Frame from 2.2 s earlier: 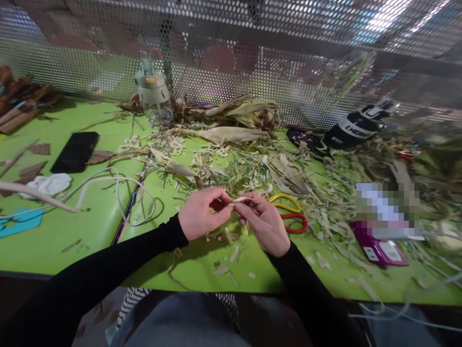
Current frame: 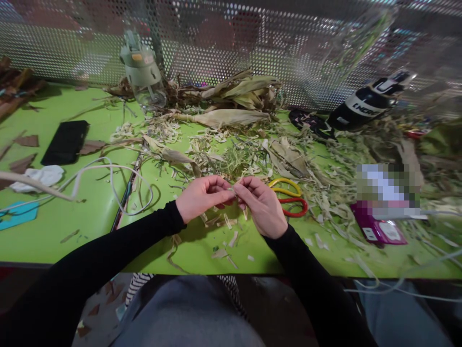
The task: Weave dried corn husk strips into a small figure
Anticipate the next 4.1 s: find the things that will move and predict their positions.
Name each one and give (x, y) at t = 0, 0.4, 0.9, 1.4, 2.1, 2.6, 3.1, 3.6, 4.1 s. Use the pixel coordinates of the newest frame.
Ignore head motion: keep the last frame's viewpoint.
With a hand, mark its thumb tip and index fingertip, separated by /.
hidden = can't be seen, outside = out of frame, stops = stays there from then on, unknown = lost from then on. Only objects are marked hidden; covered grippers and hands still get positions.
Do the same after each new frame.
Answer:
small woven corn husk figure: (232, 190) (230, 187) (231, 188) (231, 189) (230, 188) (229, 188) (225, 185) stops
scissors with red and yellow handles: (286, 198) (286, 198) (286, 198) (286, 198) (286, 198) (286, 198) (275, 195) (278, 195) (276, 209)
left hand: (233, 193)/(230, 191) (228, 187)/(224, 187) (231, 188)/(228, 188) (232, 189)/(227, 188) (229, 189)/(225, 186) (228, 189)/(228, 187) (224, 183)/(220, 176) (224, 181)/(218, 173) (223, 178)/(213, 170)
right hand: (234, 185)/(237, 190) (256, 177)/(254, 178) (234, 189)/(235, 189) (233, 190)/(236, 190) (231, 190)/(232, 190) (253, 180)/(252, 178) (284, 206)/(277, 192) (289, 202)/(284, 193) (261, 216)/(272, 205)

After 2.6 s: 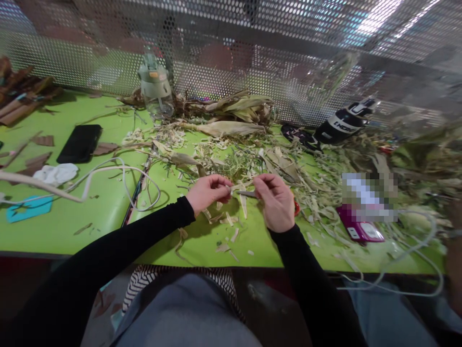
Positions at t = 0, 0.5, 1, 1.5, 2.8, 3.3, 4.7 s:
small woven corn husk figure: (232, 188) (229, 185) (229, 184) (230, 182) (230, 184) (230, 185) (195, 174)
scissors with red and yellow handles: (251, 195) (271, 198) (273, 197) (272, 208) (282, 200) stops
left hand: (231, 189)/(231, 187) (228, 183)/(224, 177) (228, 181)/(223, 175) (227, 179)/(219, 172) (232, 184)/(228, 178) (231, 186)/(229, 184) (198, 173)/(199, 174)
right hand: (254, 181)/(252, 180) (279, 207)/(273, 195) (283, 204)/(279, 196) (260, 214)/(268, 205) (231, 188)/(231, 186) (231, 184)/(231, 188) (237, 175)/(236, 175)

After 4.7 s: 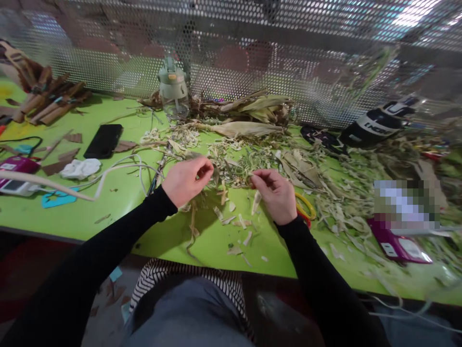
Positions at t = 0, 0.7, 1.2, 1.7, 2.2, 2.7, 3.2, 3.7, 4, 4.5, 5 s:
small woven corn husk figure: (209, 173) (239, 190) (243, 195) (243, 195) (240, 191) (244, 193) (241, 191) (245, 195) (247, 195) (246, 194) (240, 194)
left hand: (212, 172)/(213, 174) (243, 196)/(236, 190) (242, 204)/(240, 191) (246, 200)/(236, 193) (245, 197)/(233, 190) (245, 201)/(243, 191) (242, 200)/(241, 188) (245, 203)/(245, 194) (244, 206)/(246, 194) (246, 201)/(244, 193) (243, 200)/(241, 192)
right hand: (252, 177)/(251, 176) (244, 190)/(242, 189) (279, 188)/(280, 185) (260, 195)/(259, 193) (252, 193)/(248, 192) (253, 195)/(251, 191) (256, 193)/(253, 191) (251, 197)/(249, 193) (254, 197)/(252, 194) (253, 198)/(250, 195) (248, 203)/(242, 196)

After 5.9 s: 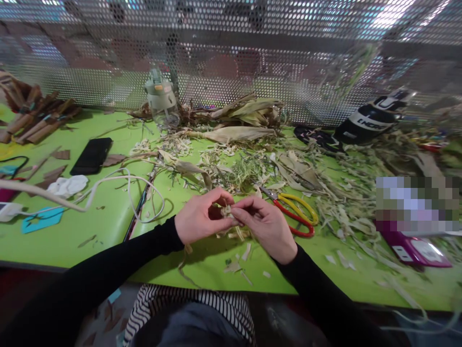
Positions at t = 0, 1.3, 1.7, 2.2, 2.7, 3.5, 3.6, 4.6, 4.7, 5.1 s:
small woven corn husk figure: (227, 211) (230, 205) (232, 202) (228, 208) (230, 209) (233, 201) (235, 200) (227, 220) stops
left hand: (236, 224)/(231, 205) (228, 215)/(229, 193) (236, 216)/(228, 197) (229, 214)/(231, 206) (226, 211)/(230, 206) (225, 207)/(233, 202) (226, 211)/(235, 203) (225, 225)/(227, 220) stops
right hand: (232, 209)/(234, 210) (239, 206)/(238, 207) (241, 206)/(238, 206) (233, 212)/(230, 213) (232, 216)/(227, 215) (230, 208)/(232, 219) (232, 208)/(235, 216) (230, 223)/(239, 232) (230, 224)/(240, 233) (233, 221)/(236, 229)

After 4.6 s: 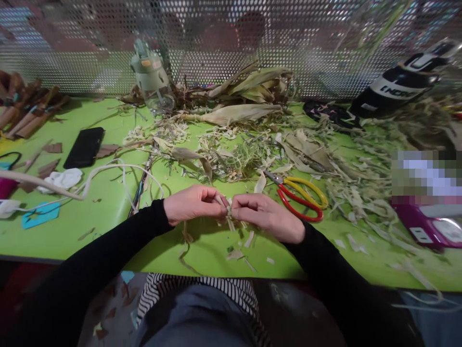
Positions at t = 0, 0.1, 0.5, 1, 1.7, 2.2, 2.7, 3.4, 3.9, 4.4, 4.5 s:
small woven corn husk figure: (228, 208) (229, 210) (228, 208) (229, 205) (230, 194) (232, 198) (232, 201) (231, 200) (231, 195) stops
left hand: (227, 213)/(228, 208) (229, 216)/(229, 209) (230, 215)/(228, 205) (229, 219)/(227, 213) (230, 190)/(226, 191) (232, 197)/(230, 198) (236, 191)/(226, 193) (234, 191)/(228, 194) (233, 193)/(230, 193) (231, 202)/(230, 195) (231, 203)/(229, 196)
right hand: (232, 211)/(242, 220) (232, 212)/(243, 221) (235, 209)/(239, 217) (231, 210)/(238, 220) (231, 198)/(232, 195) (237, 200)/(236, 200) (239, 200)/(238, 200) (237, 197)/(236, 196) stops

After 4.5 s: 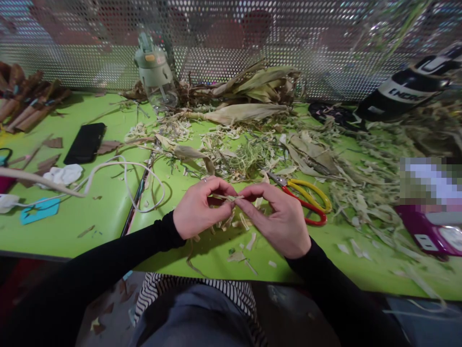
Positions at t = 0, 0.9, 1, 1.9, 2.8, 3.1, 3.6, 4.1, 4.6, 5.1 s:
small woven corn husk figure: (231, 199) (229, 203) (229, 203) (230, 205) (243, 177) (239, 181) (232, 188) (227, 191) (227, 191) (233, 184)
left hand: (234, 205)/(233, 197) (233, 210)/(234, 201) (234, 210)/(234, 201) (232, 212)/(233, 200) (251, 192)/(237, 179) (242, 188)/(230, 170) (240, 197)/(232, 178) (233, 201)/(230, 189) (233, 198)/(230, 188) (237, 191)/(232, 183)
right hand: (238, 199)/(241, 198) (240, 206)/(238, 204) (240, 207)/(238, 206) (239, 206)/(240, 209) (247, 175)/(251, 183) (244, 179)/(248, 186) (237, 187)/(243, 194) (233, 194)/(237, 200) (235, 194)/(238, 199) (237, 184)/(242, 191)

